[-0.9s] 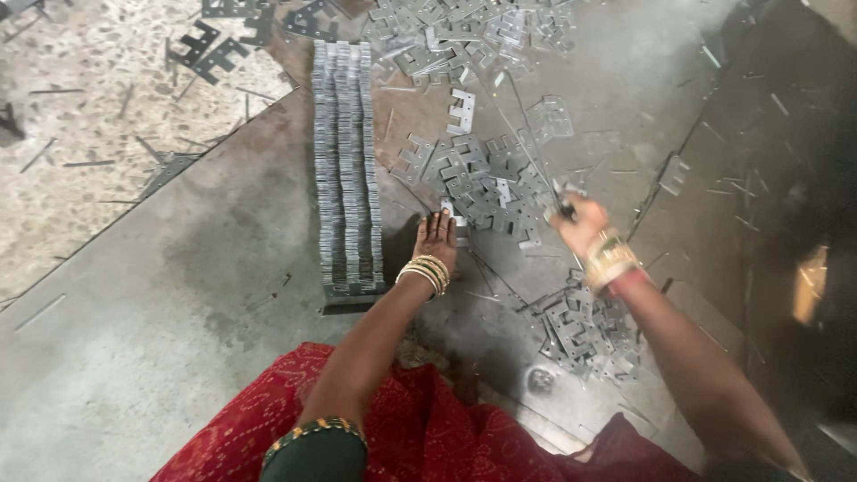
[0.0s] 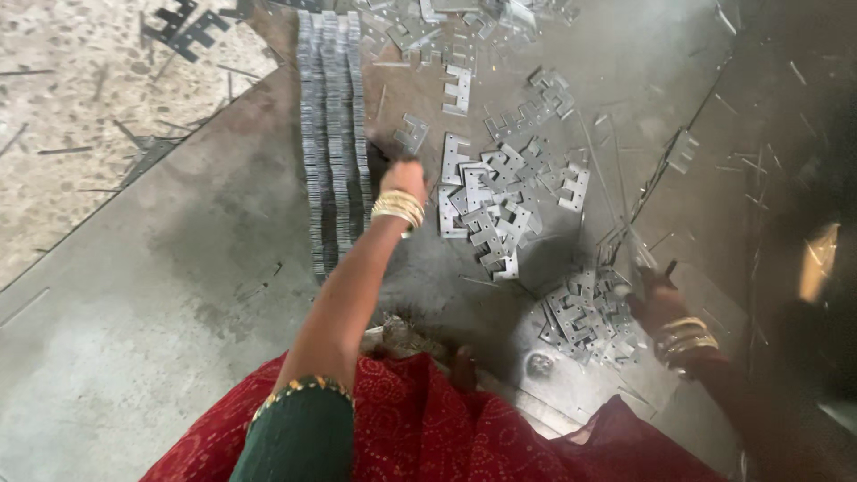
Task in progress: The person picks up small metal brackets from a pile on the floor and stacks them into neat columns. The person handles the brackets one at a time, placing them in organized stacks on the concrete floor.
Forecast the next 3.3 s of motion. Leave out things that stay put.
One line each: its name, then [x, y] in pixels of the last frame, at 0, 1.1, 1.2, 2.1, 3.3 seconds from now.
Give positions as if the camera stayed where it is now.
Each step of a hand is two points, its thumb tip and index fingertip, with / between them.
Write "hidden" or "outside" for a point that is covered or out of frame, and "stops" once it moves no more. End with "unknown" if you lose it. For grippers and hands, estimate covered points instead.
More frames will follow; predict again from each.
long bent metal rod: [620, 208] [614, 224] stops
small stack of E-shaped brackets: [407, 163] [446, 210] [442, 214] [425, 215] [417, 211]
left hand: [431, 181]/[418, 174] [441, 182]/[454, 188] [440, 187]/[452, 188] [407, 176]/[436, 181] [386, 177]/[414, 173]
right hand: [622, 290]/[634, 262] [505, 236]/[524, 217] [504, 243]/[519, 218] [484, 215]/[482, 189] [484, 224]/[484, 214]

